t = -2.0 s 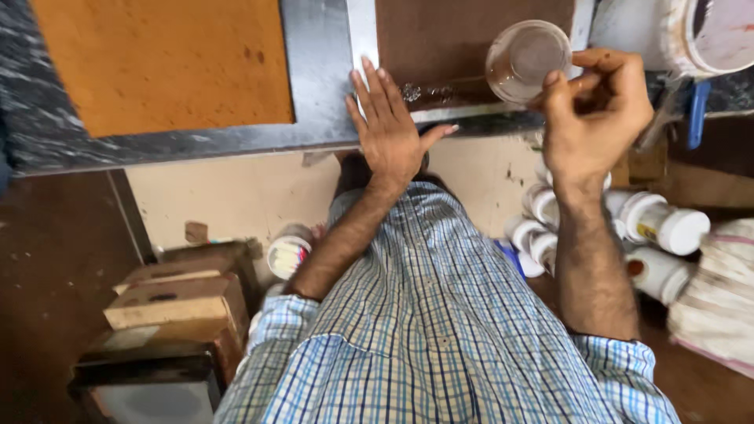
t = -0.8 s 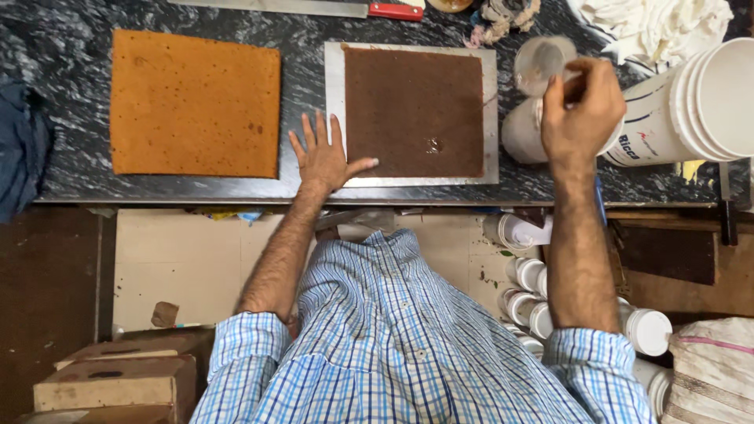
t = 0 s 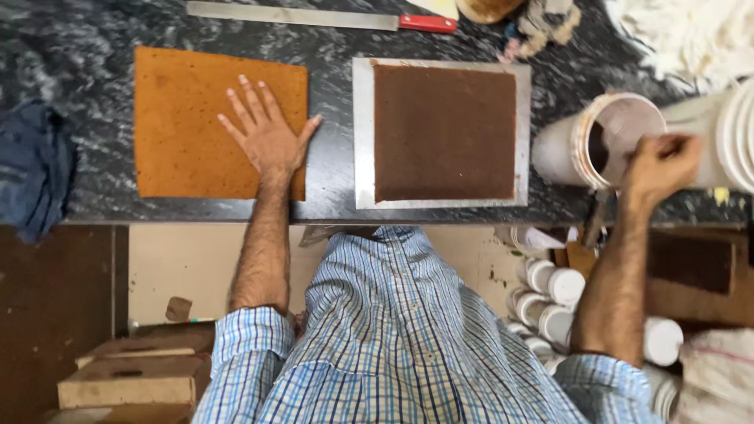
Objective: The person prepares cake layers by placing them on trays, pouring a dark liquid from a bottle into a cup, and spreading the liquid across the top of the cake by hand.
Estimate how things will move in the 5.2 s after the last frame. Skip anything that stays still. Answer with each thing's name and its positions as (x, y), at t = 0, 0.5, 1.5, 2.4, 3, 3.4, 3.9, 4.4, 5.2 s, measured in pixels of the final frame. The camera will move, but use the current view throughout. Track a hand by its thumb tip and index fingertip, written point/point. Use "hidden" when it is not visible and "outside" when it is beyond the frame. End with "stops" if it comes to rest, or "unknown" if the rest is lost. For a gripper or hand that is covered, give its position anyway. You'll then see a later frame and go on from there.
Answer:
left hand: (319, 115)/(257, 80) (277, 114)/(212, 88) (274, 111)/(207, 84) (278, 107)/(212, 82) (276, 106)/(209, 81) (273, 106)/(204, 80) (278, 106)/(209, 79) (278, 108)/(208, 83) (272, 111)/(201, 85)
right hand: (652, 142)/(667, 137) (618, 160)/(628, 154) (624, 136)/(634, 131) (633, 134)/(646, 127) (629, 131)/(643, 128) (627, 127)/(638, 126) (629, 130)/(638, 127) (636, 127)/(633, 131) (629, 131)/(612, 145)

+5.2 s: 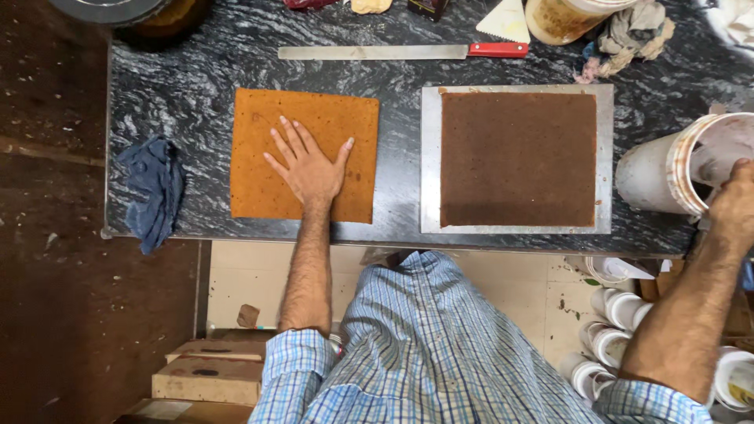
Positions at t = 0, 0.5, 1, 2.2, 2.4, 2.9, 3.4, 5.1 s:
left hand: (349, 142)/(292, 121) (348, 143)/(291, 121) (348, 143)/(290, 122) (348, 144)/(291, 123) (348, 145)/(292, 124) (350, 146)/(292, 125) (355, 163)/(300, 142) (312, 188)/(257, 160)
right hand: (742, 162)/(719, 177) (736, 172)/outside (733, 174)/(751, 169) (733, 174)/(750, 173) (731, 177)/(748, 174) (733, 178)/(750, 176) (707, 193)/(719, 189) (710, 201)/(715, 201)

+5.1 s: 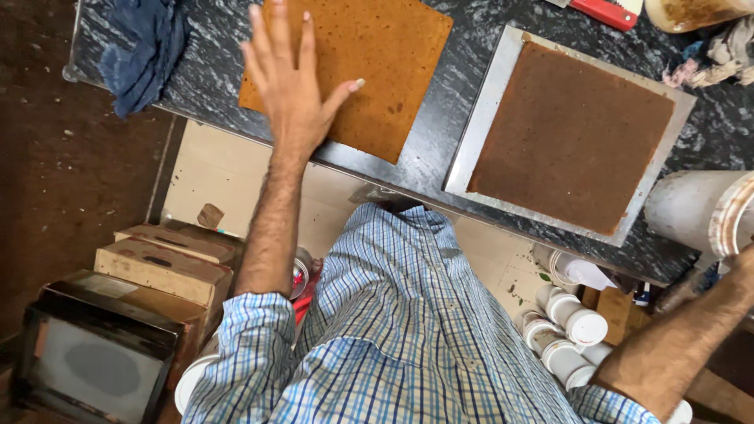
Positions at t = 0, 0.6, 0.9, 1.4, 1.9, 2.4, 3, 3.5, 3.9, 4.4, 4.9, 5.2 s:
small clear plastic cup: hidden hidden hidden hidden hidden outside (751, 222) (733, 220) (740, 221) (749, 224) (721, 217) (726, 207)
left hand: (357, 81)/(300, 18) (425, 211)/(426, 135) (382, 108)/(325, 30) (375, 59)/(327, 4) (369, 61)/(318, 10) (377, 64)/(326, 13) (398, 54)/(349, 10) outside (610, 41)/(591, 48) (693, 103)/(677, 106) (581, 77)/(569, 45) (554, 177)/(555, 111)
right hand: (730, 227)/(734, 228) (737, 228)/(737, 229) (735, 230)/(734, 231) (727, 225)/(724, 227) (738, 230)/(731, 232) outside outside (753, 235)/outside outside outside outside outside

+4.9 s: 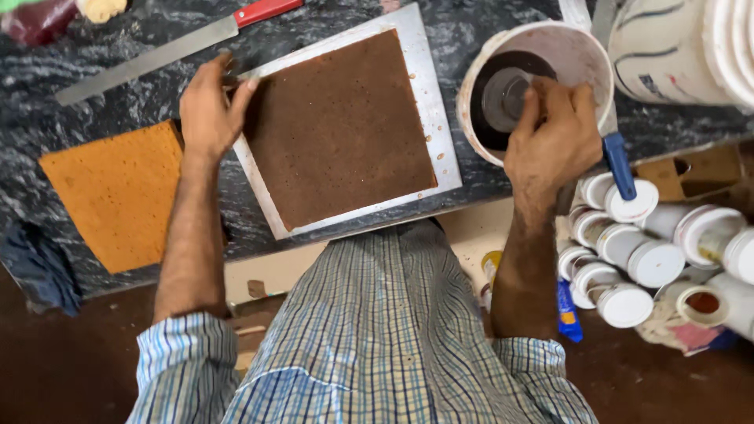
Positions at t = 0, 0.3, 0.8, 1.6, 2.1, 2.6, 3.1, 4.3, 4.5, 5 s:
small clear plastic cup: (509, 100) (486, 95) (464, 101) stops
left hand: (258, 82)/(234, 58) (321, 175)/(270, 123) (144, 191)/(86, 168) (113, 187)/(61, 186) (114, 187)/(63, 186) (111, 189)/(64, 189) (110, 188)/(63, 186) (120, 186)/(69, 182) (124, 178)/(71, 178) (127, 148)/(84, 144)
right hand: (531, 96)/(537, 84) (510, 106)/(513, 85) (340, 187)/(349, 151) (338, 182)/(354, 147) (335, 164)/(347, 134) (322, 182)/(342, 143) (319, 176)/(334, 136) (337, 169)/(352, 133) (344, 166)/(356, 135) (558, 75)/(586, 48)

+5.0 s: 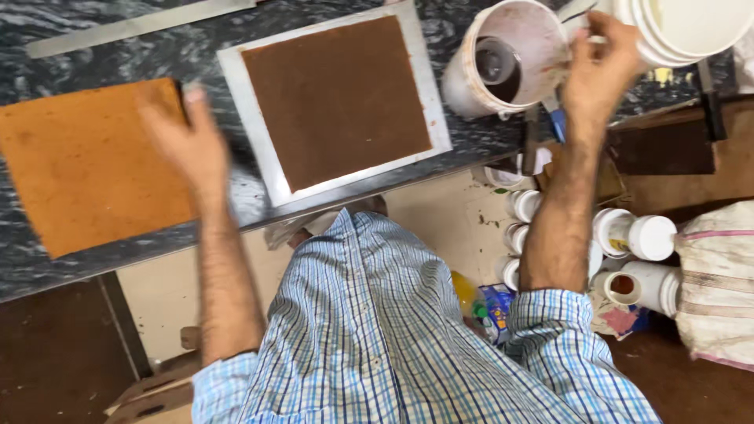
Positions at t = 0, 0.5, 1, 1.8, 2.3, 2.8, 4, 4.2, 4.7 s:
small clear plastic cup: (494, 61) (536, 55) (531, 79) (546, 61) (648, 16) (520, 79) (508, 85) (528, 76) (561, 75)
stained white plastic syrup jug: (507, 61) (533, 68) (548, 73) (533, 71) (533, 71) (531, 63) (526, 64) (538, 70) (513, 80)
left hand: (193, 87)/(136, 85) (535, 108)/(491, 68) (542, 122)/(497, 75) (534, 112)/(482, 76) (529, 117)/(477, 84) (526, 106)/(473, 71) (520, 98)/(472, 64) (523, 108)/(483, 64) (496, 133)/(464, 98)
right hand: (578, 29)/(594, 11) (539, 54)/(547, 34) (522, 84)/(514, 72) (573, 58)/(566, 43) (674, 19)/(680, 3) (533, 76)/(533, 59) (519, 81)/(505, 65) (543, 67)/(537, 51) (583, 70)/(578, 46)

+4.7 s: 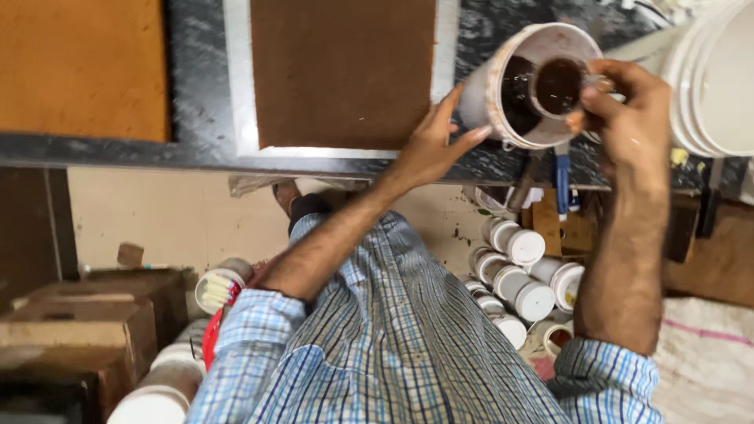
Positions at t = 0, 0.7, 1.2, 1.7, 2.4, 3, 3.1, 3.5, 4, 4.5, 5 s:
small clear plastic cup: (560, 87) (421, 87) (383, 41) outside outside (501, 21) (511, 5) (540, 37) (475, 101) (370, 33) outside
left hand: (476, 135)/(456, 86) (338, 150)/(282, 81) (352, 139)/(297, 67) unknown
right hand: (584, 95)/(588, 67) (447, 84)/(450, 64) (407, 34)/(406, 16) outside outside (531, 27)/(537, 7) (542, 2)/outside (581, 38)/(576, 26) (502, 108)/(508, 94) (398, 38)/(397, 15) outside

